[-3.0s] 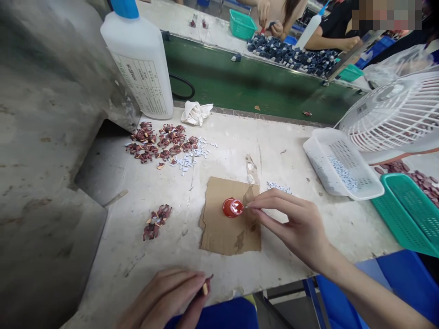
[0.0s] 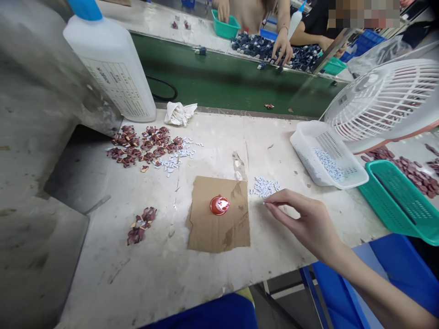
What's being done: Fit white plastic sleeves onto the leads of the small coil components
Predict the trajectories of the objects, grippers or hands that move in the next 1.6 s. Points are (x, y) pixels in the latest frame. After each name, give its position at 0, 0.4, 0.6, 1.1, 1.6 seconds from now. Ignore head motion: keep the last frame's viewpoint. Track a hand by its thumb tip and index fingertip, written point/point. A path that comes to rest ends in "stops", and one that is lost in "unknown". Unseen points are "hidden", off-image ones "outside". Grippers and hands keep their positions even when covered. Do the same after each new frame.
small brown coil component: hidden hidden hidden (197, 261) (212, 256)
white plastic sleeve: (264, 203) (228, 204) (228, 205) (229, 204) (217, 252)
right hand: (269, 207)/(266, 207) (237, 206)/(230, 207) (238, 208)/(229, 206) (241, 207)/(231, 205) (225, 258)/(215, 257)

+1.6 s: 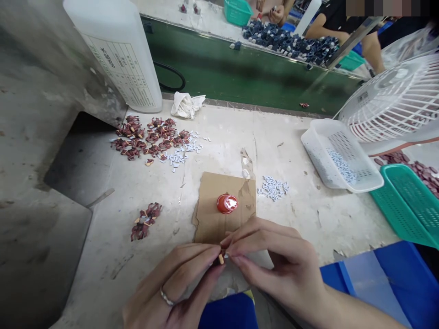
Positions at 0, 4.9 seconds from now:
left hand: (210, 260)/(218, 252) (201, 264)/(210, 254)

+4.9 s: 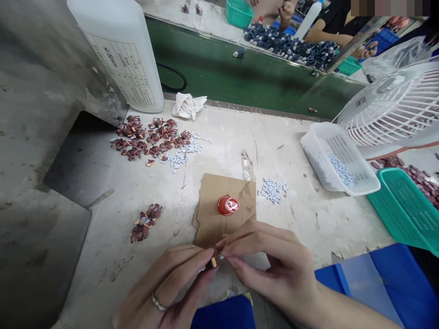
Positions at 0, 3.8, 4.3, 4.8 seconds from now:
white plastic sleeve: hidden (245, 200) (237, 206) (241, 217)
right hand: (231, 260)/(223, 262) (253, 203)/(248, 205) (249, 210)/(237, 210) (251, 220)/(242, 221)

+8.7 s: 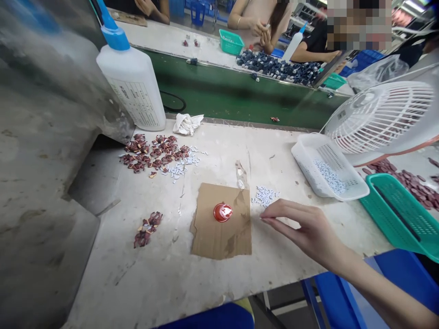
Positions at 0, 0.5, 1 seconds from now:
white plastic sleeve: (261, 218) (230, 211) (235, 216)
right hand: (271, 221)/(263, 221) (240, 215)/(230, 215) (243, 220)/(236, 219)

